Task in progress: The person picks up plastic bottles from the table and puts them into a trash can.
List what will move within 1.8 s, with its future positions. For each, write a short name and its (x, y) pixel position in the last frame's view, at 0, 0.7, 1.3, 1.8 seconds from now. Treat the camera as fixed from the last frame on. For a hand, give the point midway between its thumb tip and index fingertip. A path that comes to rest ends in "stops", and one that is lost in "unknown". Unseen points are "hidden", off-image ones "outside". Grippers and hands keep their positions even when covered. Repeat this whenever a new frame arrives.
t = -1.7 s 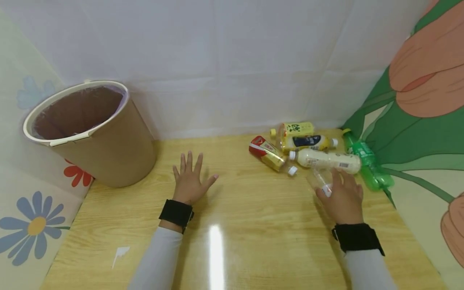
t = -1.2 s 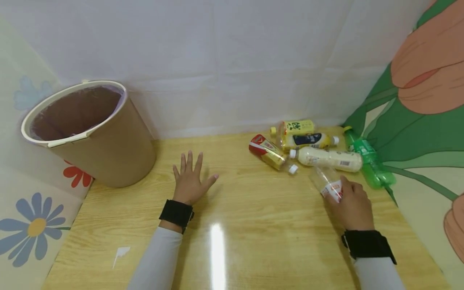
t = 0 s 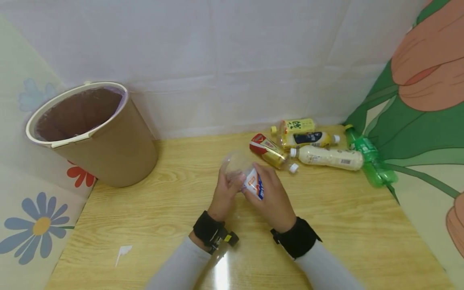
clear bottle with white and blue label: (247, 177) (241, 177) (146, 130) (28, 108)
left hand: (246, 166) (243, 165) (149, 120) (14, 101)
right hand: (259, 176) (253, 176) (279, 156) (283, 157)

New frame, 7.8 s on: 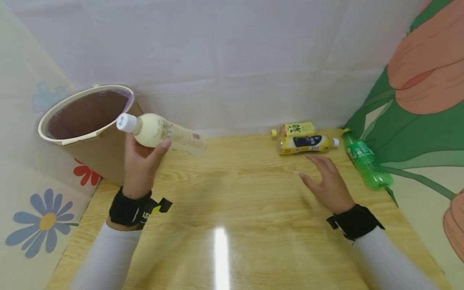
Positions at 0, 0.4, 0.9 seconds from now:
cream bottle with white cap: (164, 133) (67, 103) hidden
green soda bottle: (366, 160) (359, 153) hidden
left hand: (167, 131) (67, 101) unknown
right hand: (314, 165) (360, 156) unknown

